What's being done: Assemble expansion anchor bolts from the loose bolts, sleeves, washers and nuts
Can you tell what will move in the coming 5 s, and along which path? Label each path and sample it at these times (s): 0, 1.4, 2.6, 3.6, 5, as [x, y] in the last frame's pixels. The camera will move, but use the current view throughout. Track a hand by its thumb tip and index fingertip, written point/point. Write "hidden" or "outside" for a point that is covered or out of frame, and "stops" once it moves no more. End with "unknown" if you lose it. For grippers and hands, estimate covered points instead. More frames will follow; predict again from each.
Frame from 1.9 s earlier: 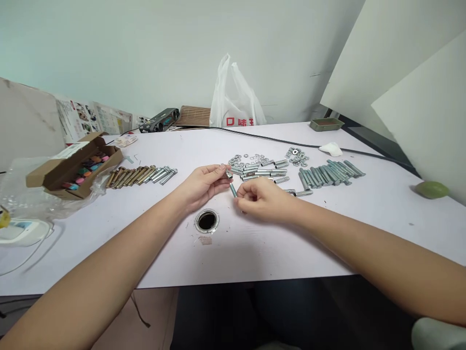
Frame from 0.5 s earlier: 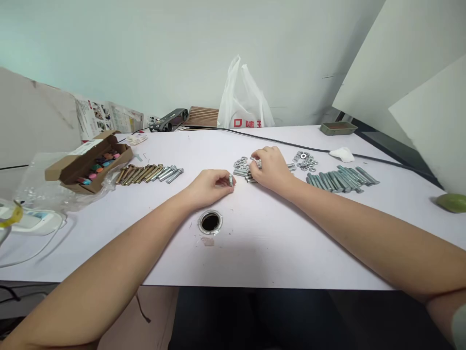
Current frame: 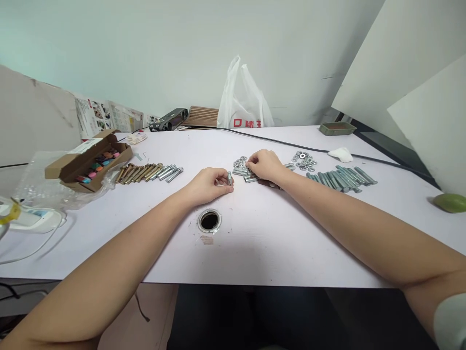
flat washer: [248, 162] [233, 170] [233, 180] hidden hidden
small spring washer: hidden hidden hidden [257, 153] [233, 172]
right hand: [248, 164]/[250, 168] [234, 164]/[238, 173] [298, 159]/[297, 160] [257, 154]/[264, 160] [228, 172]/[245, 181]

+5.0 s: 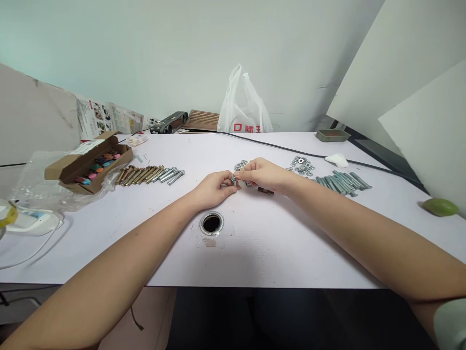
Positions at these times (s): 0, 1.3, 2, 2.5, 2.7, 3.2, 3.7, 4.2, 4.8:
hex nut: hidden hidden [298, 160] [293, 157] [250, 166] [236, 178] [237, 180] [237, 181] [232, 184]
left hand: [240, 188]/[240, 186] [240, 190]/[240, 189] [240, 191]/[240, 190] [241, 192]/[240, 190] [241, 191]/[240, 190] [240, 192]/[240, 190] [242, 192]/[239, 190] [241, 192]/[232, 192] [240, 192]/[232, 192]
right hand: [231, 175]/[247, 185] [241, 175]/[256, 182] [300, 165]/[302, 162] [292, 160]/[293, 161] [251, 169]/[249, 165] [237, 173]/[233, 180] [238, 174]/[234, 182] [237, 181]/[239, 182] [237, 185]/[242, 188]

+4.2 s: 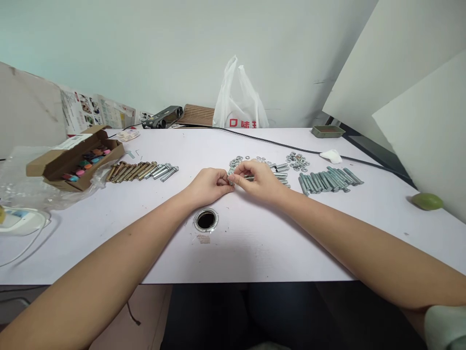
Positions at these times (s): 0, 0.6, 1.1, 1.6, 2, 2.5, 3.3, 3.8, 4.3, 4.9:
silver anchor bolt: [231, 180] [226, 182] [231, 179] [230, 179] [230, 178] [229, 178] [230, 179] [212, 170] [152, 158] [153, 168]
silver expansion sleeve: hidden hidden [230, 182] [231, 181] [230, 181] [230, 181] [230, 182] [211, 172] [151, 160] [150, 170]
hex nut: [231, 178] [226, 180] [230, 174] [231, 174] [231, 174] [229, 175] [230, 175] [212, 165] [153, 154] [156, 165]
left hand: [235, 189]/[226, 189] [235, 189]/[227, 189] [234, 188]/[229, 188] [233, 188]/[228, 189] [235, 186]/[225, 190] [235, 189]/[228, 188] [235, 189]/[227, 189] [217, 179]/[208, 180] [157, 167]/[149, 168] [158, 171]/[151, 172]
right hand: [231, 177]/[233, 178] [231, 181]/[236, 185] [243, 166]/[244, 184] [233, 179]/[228, 177] [228, 185]/[229, 174] [244, 160]/[251, 187] [237, 168]/[240, 188] unknown

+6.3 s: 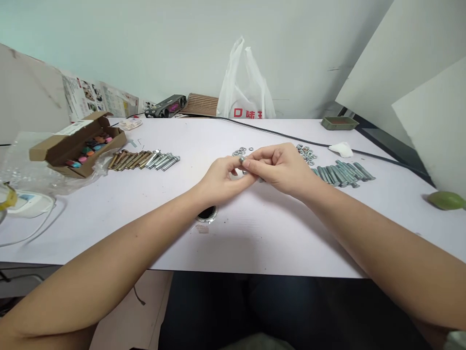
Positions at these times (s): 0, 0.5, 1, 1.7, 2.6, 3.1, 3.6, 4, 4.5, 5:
silver anchor bolt: [241, 163] [226, 162] [232, 167] stops
silver expansion sleeve: [301, 190] [300, 190] [267, 172] [234, 162] [231, 170] stops
flat washer: hidden hidden hidden hidden hidden [248, 157] [248, 155] [230, 163] [232, 167] hidden
left hand: [259, 175]/[257, 176] [236, 170]/[231, 173] [241, 176]/[235, 176] [240, 176]/[233, 179] [238, 182]/[235, 178] stops
right hand: [243, 166]/[243, 172] [298, 192]/[309, 186] [276, 182]/[282, 183] [234, 159]/[232, 157] [274, 147]/[270, 149] [249, 158]/[251, 158] [250, 158]/[251, 160] [231, 161]/[236, 168] [256, 148]/[256, 154] [269, 157]/[270, 160]

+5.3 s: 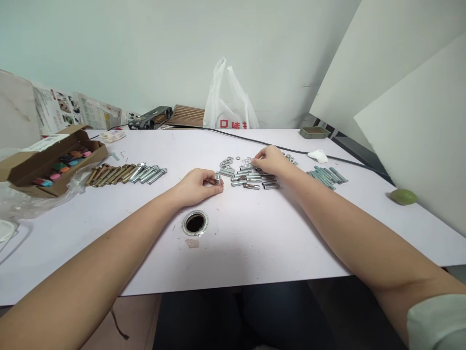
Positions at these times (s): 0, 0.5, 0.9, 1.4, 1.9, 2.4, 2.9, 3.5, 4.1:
small spring washer: [252, 161] [252, 161] [221, 174] [218, 175] hidden hidden hidden hidden hidden
hex nut: hidden hidden hidden hidden [283, 159] [281, 162] [218, 176] stops
right hand: [253, 164]/[255, 165] [256, 164]/[263, 166] [224, 171]/[229, 180] [220, 173]/[224, 184] [280, 162]/[282, 160] [282, 164]/[286, 166] [222, 178]/[215, 176] [218, 184]/[220, 177] [234, 155]/[241, 184]

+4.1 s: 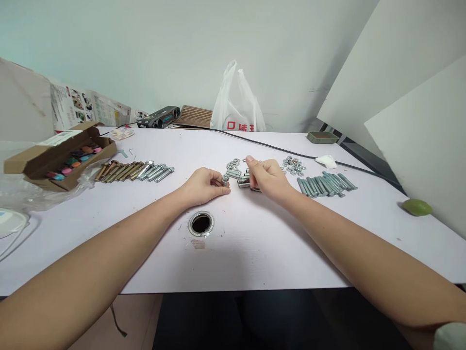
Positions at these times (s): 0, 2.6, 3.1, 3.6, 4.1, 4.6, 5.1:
silver anchor bolt: [301, 187] [301, 187] [301, 187] [269, 185] [227, 183] [214, 175] [223, 180]
silver expansion sleeve: [245, 184] [245, 184] [245, 184] [245, 184] [247, 183] [248, 182] [236, 167]
left hand: [232, 191]/[227, 191] [172, 156]/[170, 157] [193, 166]/[191, 168] [202, 172]/[199, 174] [235, 179]/[234, 180] [223, 182]/[218, 185] [230, 189]/[225, 194]

